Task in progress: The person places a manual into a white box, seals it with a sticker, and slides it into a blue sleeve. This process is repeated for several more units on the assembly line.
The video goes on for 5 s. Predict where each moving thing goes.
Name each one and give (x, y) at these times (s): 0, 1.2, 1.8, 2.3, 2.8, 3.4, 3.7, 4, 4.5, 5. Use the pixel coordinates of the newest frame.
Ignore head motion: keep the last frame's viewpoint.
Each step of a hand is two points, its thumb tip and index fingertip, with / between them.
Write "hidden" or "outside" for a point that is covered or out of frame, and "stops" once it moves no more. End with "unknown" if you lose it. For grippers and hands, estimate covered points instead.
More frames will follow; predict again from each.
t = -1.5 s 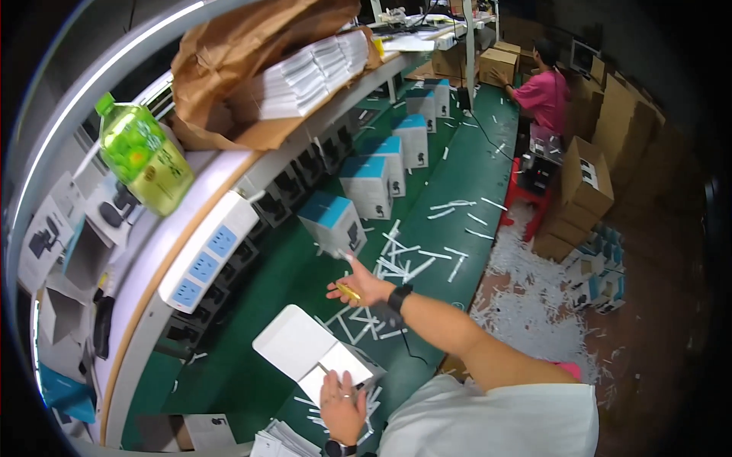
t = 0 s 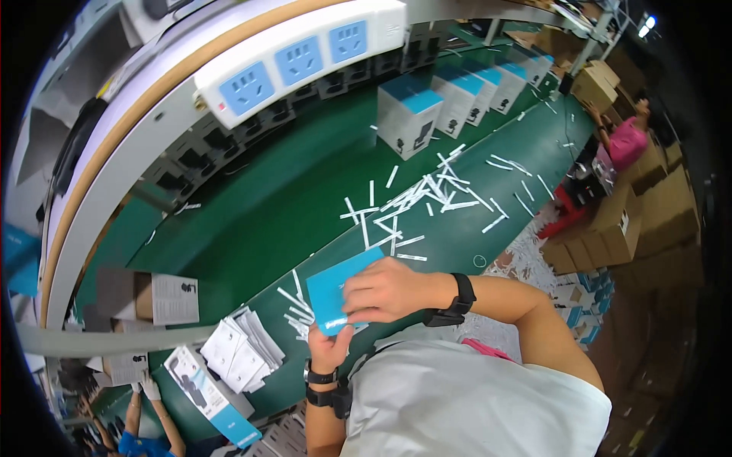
white product box with blue lid: (345, 292) (355, 283) (356, 282) (343, 280) (346, 161) (366, 152) stops
white product box with blue lid: (160, 298) (160, 298) (160, 298) (160, 298) (163, 291) (263, 309) (289, 308) (302, 307) (303, 291) (314, 289)
white folded paper manual: hidden hidden hidden hidden hidden hidden (229, 350) (231, 340) (267, 345) hidden
left hand: (350, 326)/(349, 324) (385, 314)/(374, 278) (366, 313)/(327, 260) (352, 312)/(327, 267) (184, 285)/(181, 279) (375, 312)/(373, 300) (242, 354)/(220, 337) (244, 341)/(234, 336) (279, 356)/(255, 356) (335, 319)/(307, 290)
right hand: (358, 322)/(355, 310) (407, 297)/(394, 291) (385, 310)/(363, 261) (381, 299)/(361, 254) (378, 152)/(381, 124) (382, 244)/(385, 227) (376, 260)/(377, 251) (381, 281)/(382, 254) (400, 307)/(393, 301) (371, 313)/(352, 288)

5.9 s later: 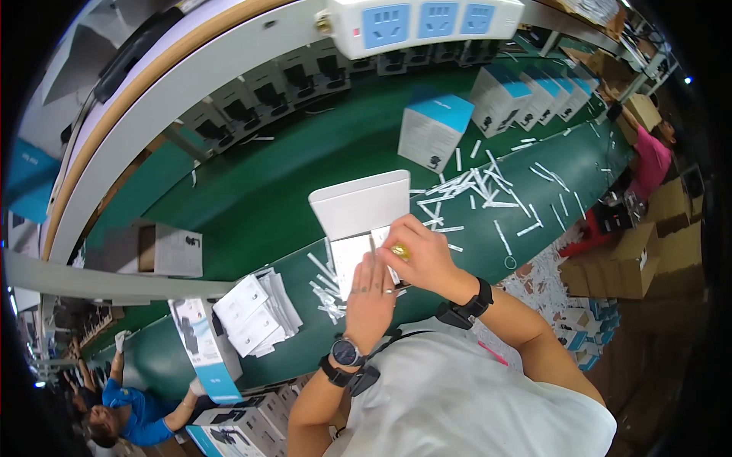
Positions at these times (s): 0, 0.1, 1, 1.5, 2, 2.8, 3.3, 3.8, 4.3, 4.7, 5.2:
white product box with blue lid: (364, 254) (362, 253) (361, 273) (357, 276) (358, 260) (362, 259) (368, 250) (360, 257) (411, 140) stops
white product box with blue lid: (169, 250) (169, 250) (169, 250) (169, 250) (169, 250) (169, 250) (169, 250) (169, 250) (192, 245) (327, 225) (333, 259)
small yellow pick tool: (398, 250) (397, 251) (391, 262) (386, 280) (423, 283) (415, 296) hidden hidden hidden hidden hidden
left hand: (391, 292)/(388, 261) (394, 290)/(388, 272) (388, 301)/(379, 277) (384, 307)/(370, 281) (370, 294)/(351, 273) (386, 292)/(386, 263) (377, 289)/(350, 231) (363, 296)/(348, 243) (199, 247)/(191, 237) (352, 271)/(355, 258) (271, 323)/(248, 320)
right hand: (384, 251)/(392, 247) (355, 252)/(365, 246) (379, 267)/(370, 261) (373, 303)/(377, 287) (403, 286)/(397, 265) (412, 291)/(398, 279) (392, 291)/(375, 247) (395, 290)/(381, 250) (435, 142)/(445, 115) (382, 244)/(379, 204) (383, 243)/(384, 231)

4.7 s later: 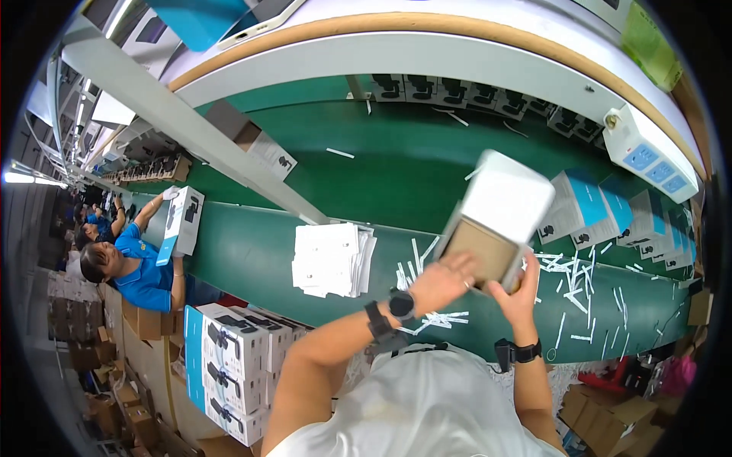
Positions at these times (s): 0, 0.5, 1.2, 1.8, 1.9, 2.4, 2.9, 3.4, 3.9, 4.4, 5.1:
white product box with blue lid: (486, 240) (472, 273) (474, 274) (481, 272) (478, 269) (475, 268) (474, 266) (472, 265) (471, 265) (473, 267) (470, 282)
white folded paper manual: (326, 243) (324, 245) (437, 283) hidden hidden hidden hidden hidden hidden hidden hidden
small yellow pick tool: hidden hidden hidden (481, 318) (487, 311) (513, 276) hidden hidden hidden (554, 211) (476, 300)
white adhesive backing strip: hidden hidden hidden hidden hidden hidden hidden hidden hidden (556, 179) (518, 184)
left hand: (460, 285)/(469, 276) (340, 276)/(321, 260) (406, 286)/(410, 275) (446, 291)/(442, 259) (462, 312)/(477, 282) (457, 308)/(478, 284) (463, 308)/(469, 297) (467, 310)/(480, 295) (462, 312)/(468, 301) (467, 310)/(483, 288) (456, 320)/(460, 300)
right hand: (497, 280)/(517, 247) (498, 280)/(501, 269) (491, 316)/(484, 312) (471, 319)/(477, 294) (485, 308)/(486, 286) (506, 268)/(512, 270) (443, 258)/(456, 255) (450, 252)/(463, 248) (444, 255)/(454, 255) (586, 189)/(548, 179) (464, 305)/(466, 294)

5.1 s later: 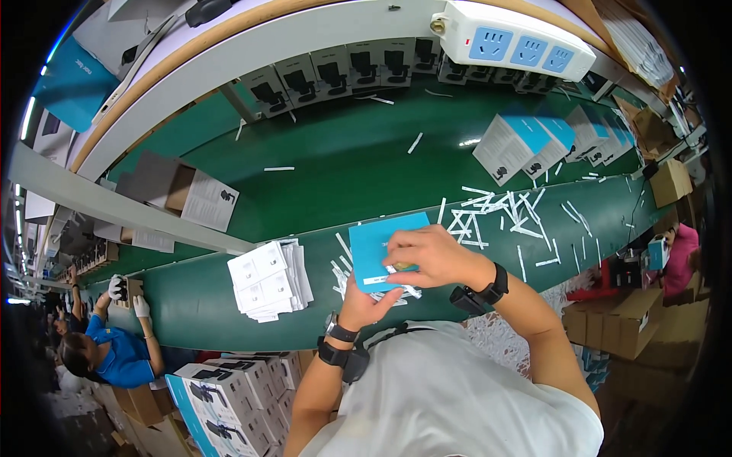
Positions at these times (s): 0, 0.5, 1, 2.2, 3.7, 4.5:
white product box with blue lid: (389, 251) (396, 254) (390, 242) (402, 239) (475, 139) (475, 139)
white product box with blue lid: (201, 198) (201, 198) (201, 198) (201, 198) (308, 177) (377, 229)
small yellow pick tool: (404, 266) (424, 270) (441, 274) (431, 253) hidden hidden
left hand: (398, 292)/(393, 272) (391, 294)/(384, 265) (377, 285)/(373, 265) (398, 277)/(383, 224) (286, 218)/(294, 195) (292, 265)/(271, 256)
right hand: (393, 275)/(391, 264) (453, 229)/(439, 230) (425, 276)/(423, 256) (411, 283)/(401, 235) (419, 227)/(435, 202) (412, 255)/(418, 227)

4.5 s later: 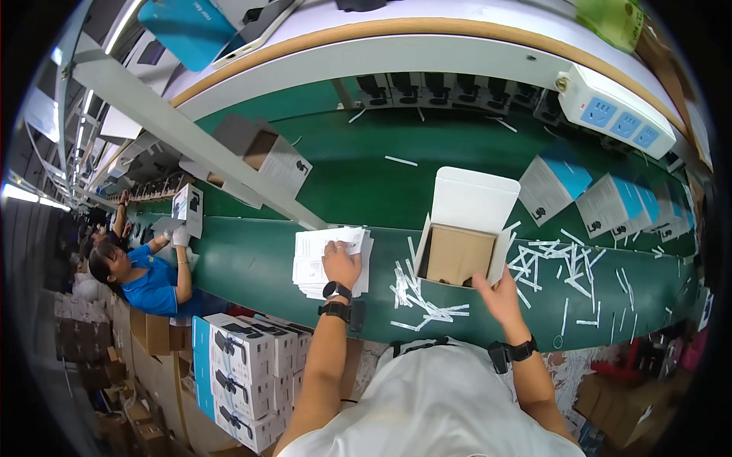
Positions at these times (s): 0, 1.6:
left hand: (359, 254)/(341, 240) (456, 294)/(465, 261)

